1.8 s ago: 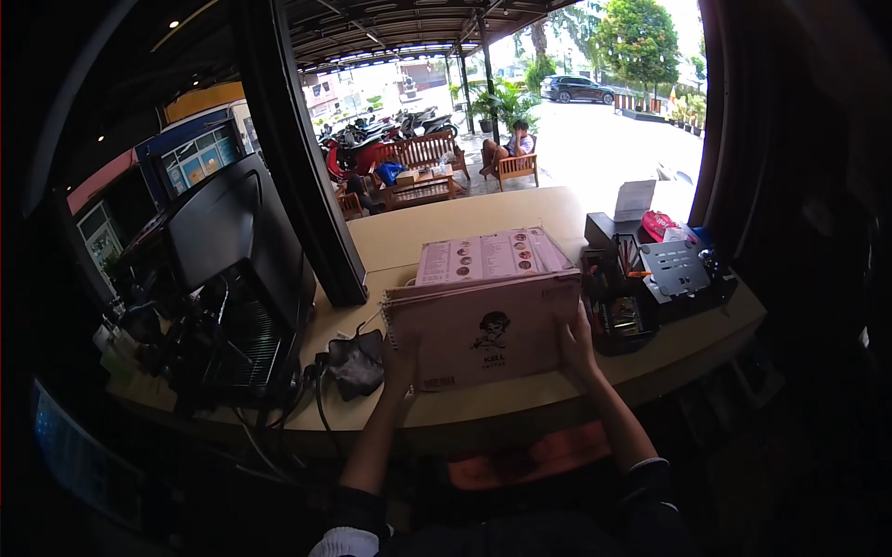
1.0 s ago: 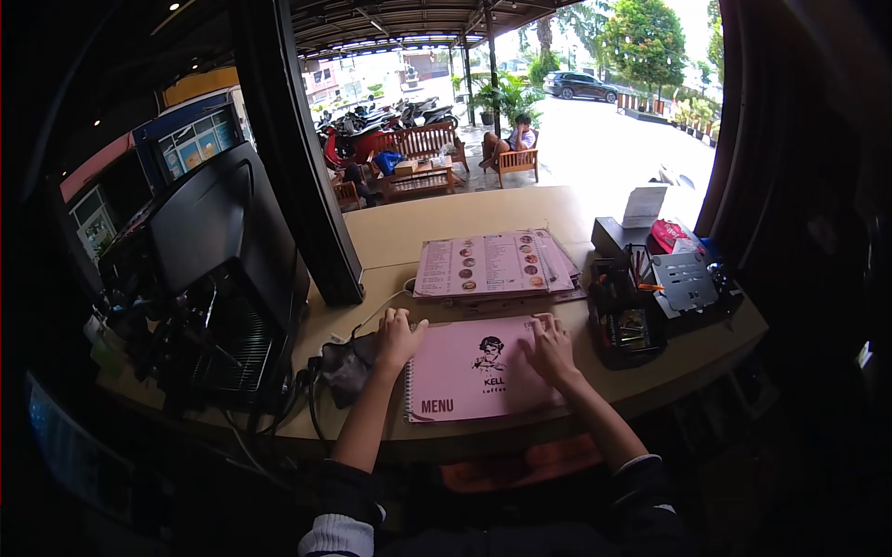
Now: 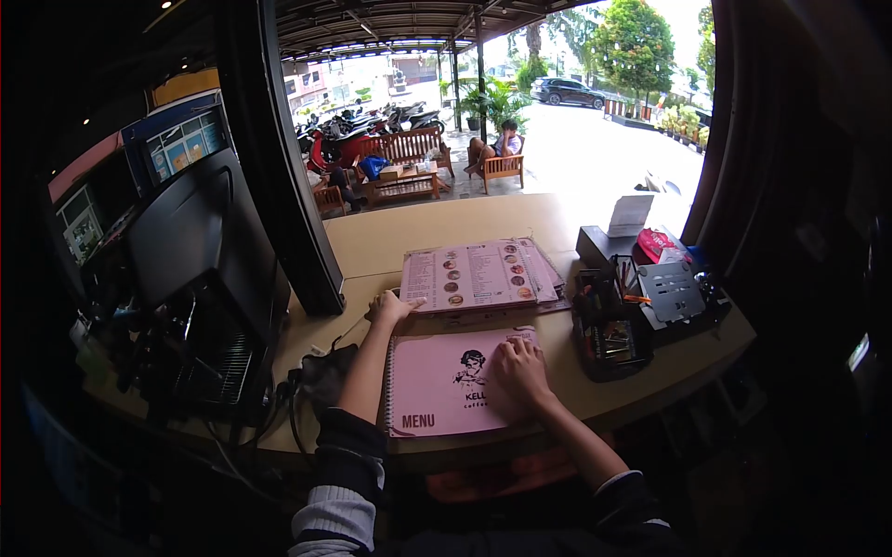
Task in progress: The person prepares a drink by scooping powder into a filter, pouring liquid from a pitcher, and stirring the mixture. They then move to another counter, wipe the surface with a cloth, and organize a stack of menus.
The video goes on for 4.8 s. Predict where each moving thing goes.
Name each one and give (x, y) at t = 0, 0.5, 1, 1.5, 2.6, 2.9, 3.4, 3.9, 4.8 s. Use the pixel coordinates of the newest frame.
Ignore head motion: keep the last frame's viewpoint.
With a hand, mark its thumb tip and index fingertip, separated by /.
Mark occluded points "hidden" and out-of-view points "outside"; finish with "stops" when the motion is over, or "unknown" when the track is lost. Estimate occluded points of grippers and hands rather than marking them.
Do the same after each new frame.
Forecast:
pink spiral-bound menu: (466, 276) (470, 272) (470, 237) (412, 307) (482, 391) (467, 391) (453, 400) stops
pink spiral-bound menu: hidden hidden (470, 288) (470, 288) (470, 288) (470, 288) (470, 288) (461, 273) (524, 346)
left hand: (422, 303)/(397, 299) (426, 297)/(409, 294) (407, 223)/(415, 215) (236, 333)/(248, 320) (512, 433)/(512, 407) (481, 413)/(483, 389) (462, 411)/(458, 384) (459, 409)/(453, 382) (422, 338)/(431, 337)
right hand: (499, 356)/(504, 344) (500, 355)/(504, 343) (501, 355)/(506, 343) (540, 331)/(509, 318) (554, 364)/(544, 354) (541, 368)/(533, 357) (505, 341)/(520, 324) (419, 301)/(424, 288) (615, 235)/(609, 259)

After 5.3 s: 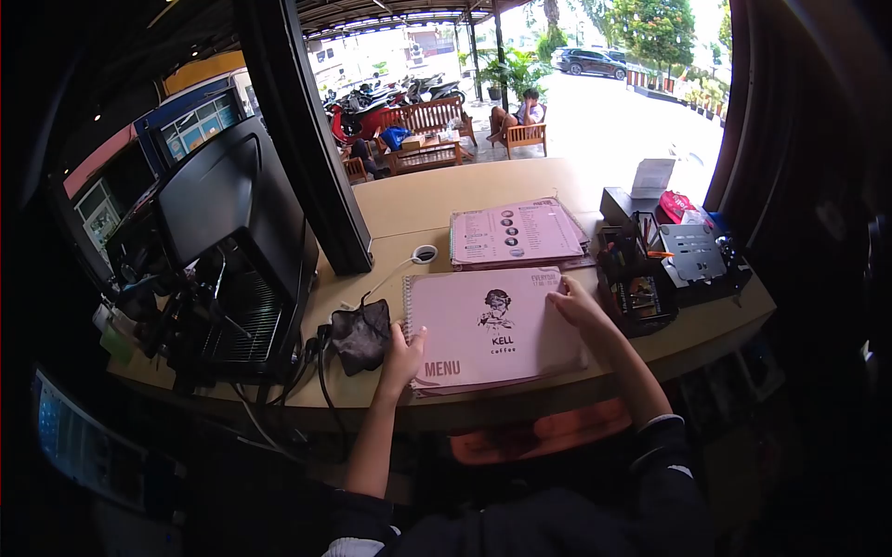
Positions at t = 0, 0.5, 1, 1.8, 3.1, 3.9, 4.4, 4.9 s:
pink spiral-bound menu: (513, 233) (513, 233) (513, 233) (510, 229) (441, 245) (497, 278) (489, 318) (493, 316)
left hand: (423, 327)/(410, 321) (425, 357)/(409, 346) (422, 338)/(411, 324) (468, 332)/(459, 309) (465, 263)/(448, 239) (405, 287)/(423, 277) (387, 347)/(372, 345) (389, 311)/(366, 300)
right hand: (549, 289)/(548, 282) (518, 382)/(500, 331) (505, 380)/(482, 347) (512, 261)/(504, 245) (492, 265)/(486, 249) (581, 297)/(573, 283) (558, 373)/(550, 360) (627, 346)/(640, 328)

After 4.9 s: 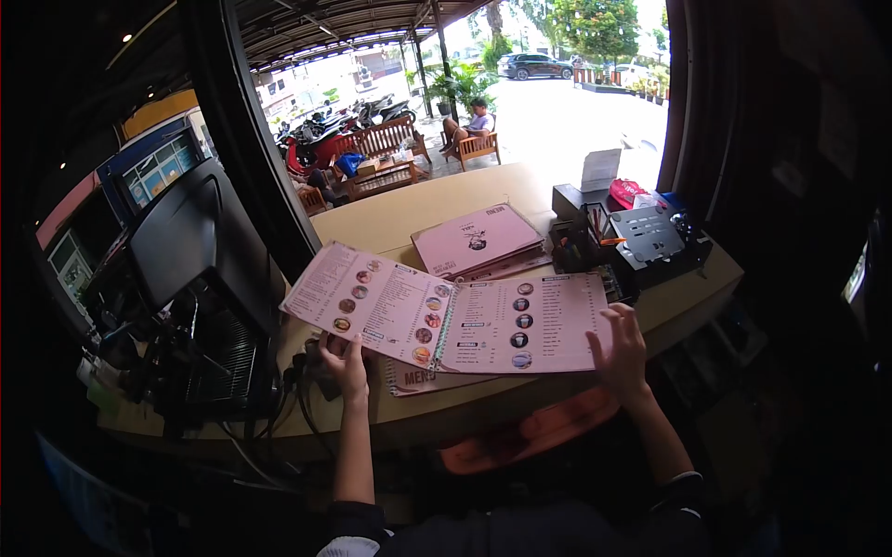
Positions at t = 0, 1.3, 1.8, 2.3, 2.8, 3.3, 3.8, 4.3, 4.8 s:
pink spiral-bound menu: (453, 323) (468, 328) (472, 329) (472, 329) (472, 329) (472, 329) (472, 329) hidden hidden
pink spiral-bound menu: (477, 240) (477, 240) (472, 231) (469, 235) (415, 176) (458, 293) (472, 316) (472, 335) (476, 337)
left hand: (356, 333)/(334, 325) (412, 334)/(409, 320) (439, 345)/(434, 327) unknown
right hand: (589, 332)/(599, 313) (540, 317)/(532, 311) (498, 252)/(516, 239) (506, 241)/(531, 223) (461, 112)/(458, 101) (410, 204)/(399, 192) (497, 256)/(495, 234) (500, 312)/(497, 292) (497, 248)/(527, 233)

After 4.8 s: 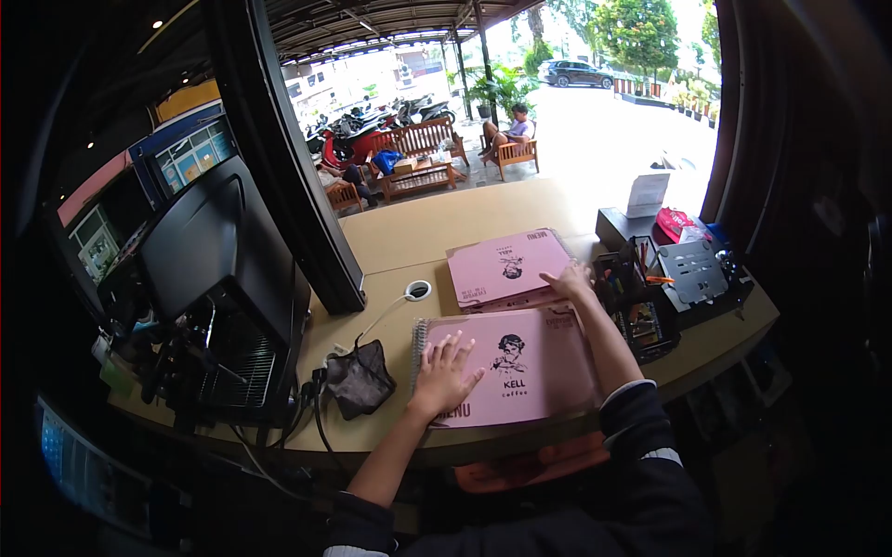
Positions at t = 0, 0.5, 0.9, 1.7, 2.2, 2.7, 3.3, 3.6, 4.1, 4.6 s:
pink spiral-bound menu: (510, 266) (509, 268) (501, 255) (471, 321) (522, 338) (526, 356) (502, 364) (497, 365) stops
pink spiral-bound menu: hidden hidden (524, 287) (524, 287) (524, 287) (524, 287) (524, 287) (524, 287) (515, 269) (510, 269)
left hand: (481, 369)/(468, 338) (482, 368)/(468, 337) (482, 369)/(468, 336) (437, 327)/(410, 293) (458, 333)/(444, 321) (420, 324)/(438, 326) (421, 329)/(432, 347) (416, 334)/(409, 342) unknown
right hand: (537, 274)/(569, 259) (548, 279)/(574, 264) (542, 242)/(553, 240) (465, 323)/(439, 312) (473, 312)/(469, 282) (470, 301)/(465, 265) (510, 361)/(510, 334) (505, 368)/(504, 341) (541, 273)/(572, 258) (552, 285)/(582, 273)

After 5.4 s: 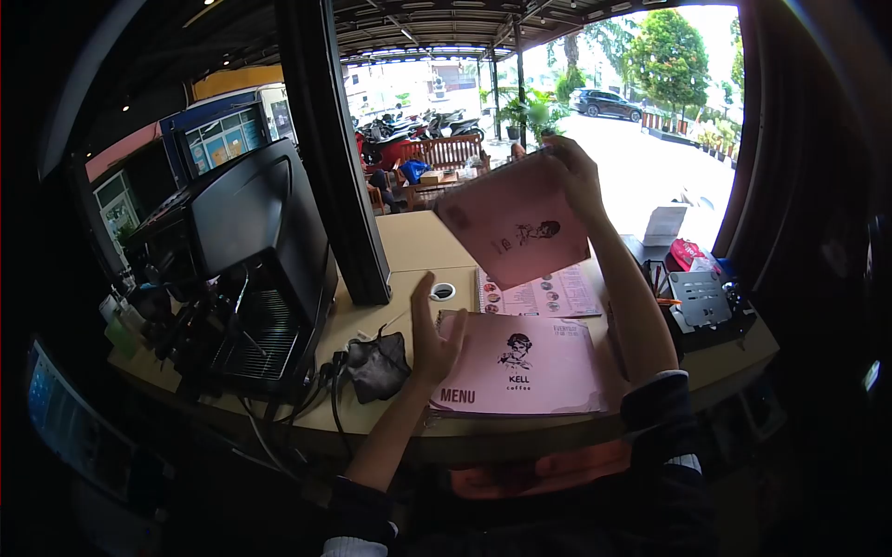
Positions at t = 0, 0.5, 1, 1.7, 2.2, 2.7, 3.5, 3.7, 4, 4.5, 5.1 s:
pink spiral-bound menu: (519, 220) (531, 305) (520, 358) (518, 366) stops
pink spiral-bound menu: (539, 294) (539, 294) (539, 294) (539, 294) (533, 286) (533, 288) (532, 287) (529, 287) (532, 284) (533, 271) (510, 238)
left hand: (477, 319)/(443, 279) (461, 304)/(460, 305) (449, 337)/(453, 350) (507, 375)/(494, 333) unknown
right hand: (551, 157)/(548, 142) (518, 250)/(510, 202) (544, 337)/(547, 312) (550, 298)/(572, 288) (558, 304)/(599, 289) (563, 303)/(605, 287) (562, 305)/(601, 291) (558, 307)/(597, 292) (557, 307)/(596, 291) (563, 291)/(593, 292) (573, 243)/(572, 259)

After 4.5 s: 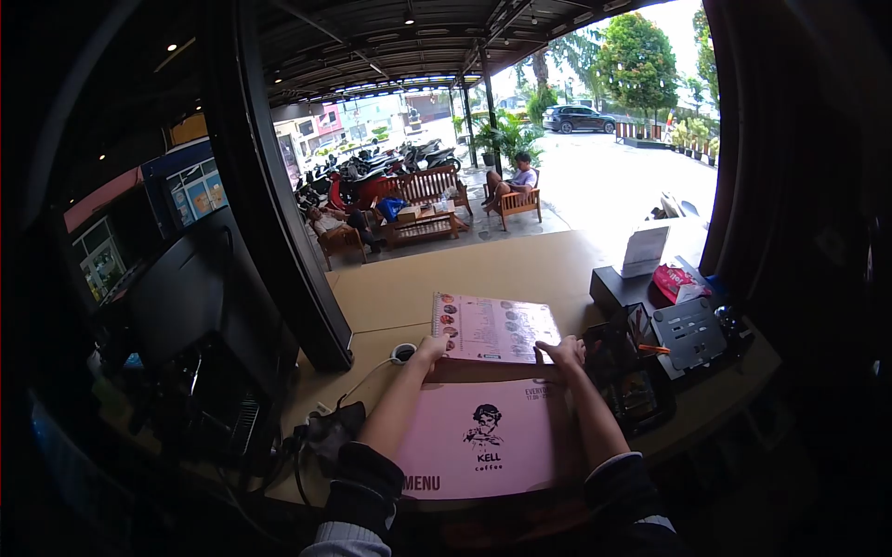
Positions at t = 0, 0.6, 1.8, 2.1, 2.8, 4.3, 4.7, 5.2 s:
pink spiral-bound menu: (495, 329) (457, 304) (420, 312) (453, 278) (285, 232) (441, 335) (394, 363) (412, 395)
left hand: (448, 327)/(450, 333) (388, 316)/(397, 326) (369, 377)/(384, 374) (380, 348)/(332, 323) (259, 273)/(253, 258) (356, 382)/(379, 370) (310, 397)/(314, 377) (354, 402)/(332, 379)
right hand: (534, 343)/(569, 338) (538, 293)/(540, 309) (540, 265)/(526, 256) (617, 204)/(606, 194) (533, 333)/(545, 288) (522, 355)/(495, 359) (568, 348)/(560, 337) (586, 356)/(582, 355)

